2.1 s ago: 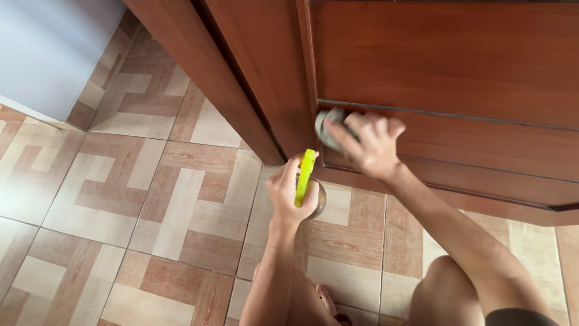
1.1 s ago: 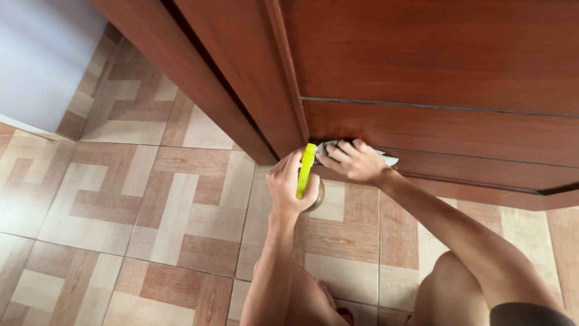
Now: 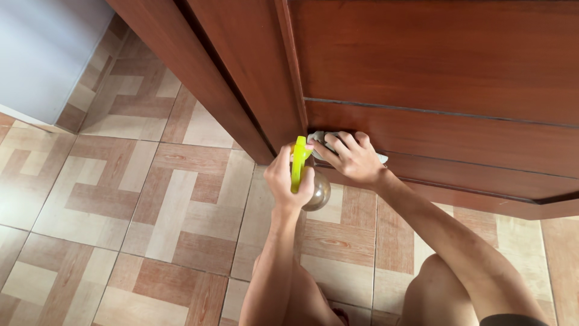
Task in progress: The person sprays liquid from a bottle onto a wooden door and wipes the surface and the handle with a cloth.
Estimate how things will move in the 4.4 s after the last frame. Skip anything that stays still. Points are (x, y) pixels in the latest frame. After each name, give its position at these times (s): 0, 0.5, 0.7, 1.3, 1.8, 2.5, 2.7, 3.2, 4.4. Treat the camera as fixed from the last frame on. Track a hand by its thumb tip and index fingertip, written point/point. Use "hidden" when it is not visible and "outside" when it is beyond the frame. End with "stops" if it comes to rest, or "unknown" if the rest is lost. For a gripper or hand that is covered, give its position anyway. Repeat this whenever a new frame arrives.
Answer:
clear spray bottle with yellow trigger: (306, 177) (312, 177) (311, 177) (303, 174) (295, 178) (316, 179) (325, 179) (332, 176) (354, 177)
grey cleaning cloth: (332, 144) (334, 147) (333, 146) (352, 106) (330, 154) (352, 151) (400, 106) (374, 134) (403, 148)
left hand: (303, 164)/(305, 145) (308, 163)/(310, 144) (304, 163)/(310, 147) (298, 166)/(296, 143) (290, 171)/(289, 143) (316, 171)/(322, 146) (324, 173)/(333, 148) (328, 167)/(337, 139) (353, 168)/(365, 146)
right hand: (330, 153)/(315, 142) (328, 157)/(321, 149) (327, 161)/(320, 150) (340, 128)/(332, 109) (324, 164)/(309, 155) (356, 154)/(336, 151) (405, 119)/(399, 105) (373, 140)/(362, 141) (407, 157)/(392, 154)

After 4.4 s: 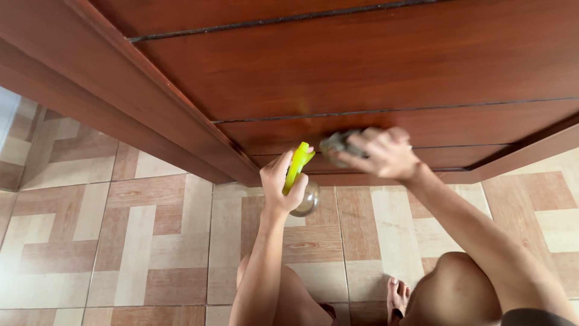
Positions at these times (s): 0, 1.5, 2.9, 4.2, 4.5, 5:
clear spray bottle with yellow trigger: (300, 181) (351, 176) (377, 191) (401, 188) (399, 191) (392, 196)
grey cleaning cloth: (343, 147) (412, 123) (459, 116) (499, 126) (436, 166) (421, 146)
left hand: (299, 173)/(305, 150) (353, 168)/(357, 144) (381, 191)/(400, 168) (410, 190)/(422, 170) (406, 190)/(416, 167) (397, 195)/(409, 171)
right hand: (348, 155)/(333, 154) (411, 124)/(410, 127) (455, 120)/(472, 118) (492, 119)/(516, 120) (433, 163)/(446, 158) (418, 140)/(433, 143)

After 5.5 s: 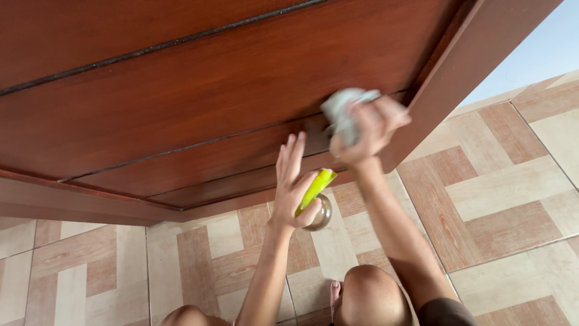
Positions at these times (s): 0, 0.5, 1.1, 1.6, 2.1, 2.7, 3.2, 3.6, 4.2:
clear spray bottle with yellow trigger: (315, 200) (304, 203) (270, 208) (239, 220) (203, 235) (157, 266) (157, 272) (155, 273) (165, 271)
grey cleaning cloth: (346, 112) (382, 112) (340, 120) (278, 159) (231, 180) (130, 193) (187, 214) (164, 207) (198, 220)
left hand: (318, 200)/(326, 176) (306, 204)/(313, 180) (268, 206)/(273, 183) (237, 219)/(240, 192) (196, 233)/(198, 206) (153, 264)/(148, 241) (154, 269)/(149, 249) (151, 271)/(145, 250) (161, 270)/(157, 249)
right hand: (347, 120)/(354, 110) (382, 111)/(399, 103) (325, 124)/(325, 127) (268, 171)/(261, 166) (233, 187)/(209, 188) (124, 197)/(101, 197) (184, 225)/(167, 223) (179, 211)/(158, 212) (201, 227)/(184, 226)

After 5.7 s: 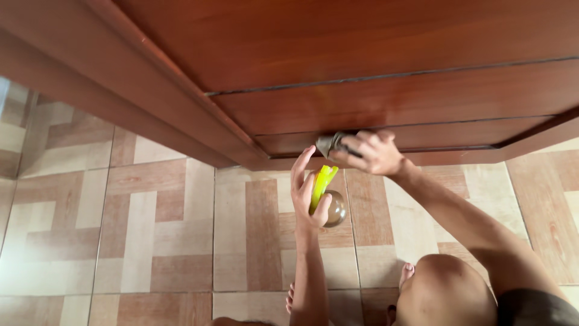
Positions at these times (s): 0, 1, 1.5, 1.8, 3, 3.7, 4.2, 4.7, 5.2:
clear spray bottle with yellow trigger: (326, 197) (344, 197) (353, 194) (352, 193) (370, 198) (369, 196) (364, 195) (364, 195) (355, 194)
grey cleaning cloth: (337, 146) (370, 152) (405, 131) (384, 159) (453, 130) (415, 148) (399, 158) (388, 163) (370, 148)
left hand: (327, 194)/(325, 173) (345, 194)/(343, 180) (355, 192)/(360, 171) (356, 191)/(360, 171) (372, 195)/(377, 173) (371, 195)/(378, 174) (368, 195)/(372, 174) (367, 195)/(372, 173) (352, 195)/(360, 171)
right hand: (345, 155)/(334, 152) (374, 162)/(359, 160) (390, 143)/(405, 140) (392, 169)/(378, 165) (403, 133)/(448, 130) (392, 155)/(418, 144) (381, 167)/(394, 150) (375, 177)/(380, 159) (360, 166)/(364, 145)

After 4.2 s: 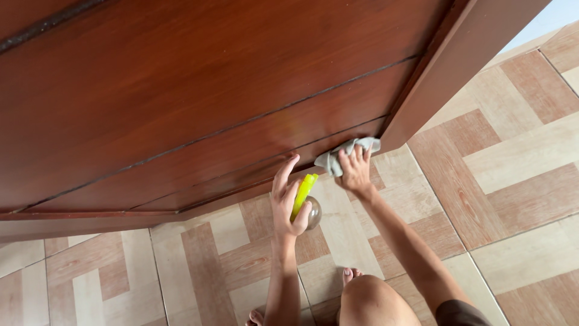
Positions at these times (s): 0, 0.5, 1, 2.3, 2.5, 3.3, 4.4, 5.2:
clear spray bottle with yellow trigger: (306, 203) (306, 203) (296, 205) (251, 230) (236, 236) (185, 274) (242, 240) (326, 232)
grey cleaning cloth: (345, 154) (334, 162) (312, 154) (269, 173) (281, 179) (176, 207) (290, 175) (397, 191)
left hand: (309, 202)/(307, 181) (308, 202)/(307, 180) (293, 207)/(294, 182) (249, 231)/(244, 207) (236, 234)/(231, 211) (182, 275)/(172, 252) (242, 239)/(240, 216) (325, 232)/(334, 204)
right hand: (332, 167)/(337, 148) (329, 178)/(325, 161) (309, 173)/(305, 153) (267, 188)/(258, 176) (282, 191)/(270, 178) (178, 219)/(150, 215) (301, 184)/(278, 179) (423, 168)/(411, 155)

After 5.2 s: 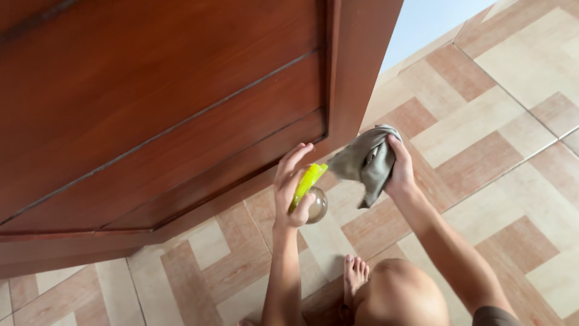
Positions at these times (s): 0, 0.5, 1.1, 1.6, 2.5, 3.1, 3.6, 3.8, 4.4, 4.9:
clear spray bottle with yellow trigger: (309, 195) (361, 164) (364, 136) (335, 136) (303, 141) (305, 154) (329, 146) (333, 146) (338, 148) (334, 145)
grey cleaning cloth: (369, 161) (397, 119) (425, 8) (362, 102) (350, 96) (363, 57) (386, 98) (440, 50) (440, 36) outside
left hand: (309, 194)/(313, 169) (362, 159)/(364, 129) (363, 133)/(362, 106) (332, 134)/(338, 107) (305, 138)/(320, 111) (306, 152)/(322, 123) (328, 142)/(344, 110) (334, 142)/(350, 109) (336, 145)/(367, 107) (329, 144)/(363, 109)
right hand: (387, 136)/(377, 127) (396, 131)/(416, 103) (351, 64)/(402, 5) (355, 119)/(352, 103) (345, 98)/(348, 85) (361, 58)/(365, 40) (379, 93)/(386, 89) (456, 35)/(495, 5) (441, 30)/outside outside

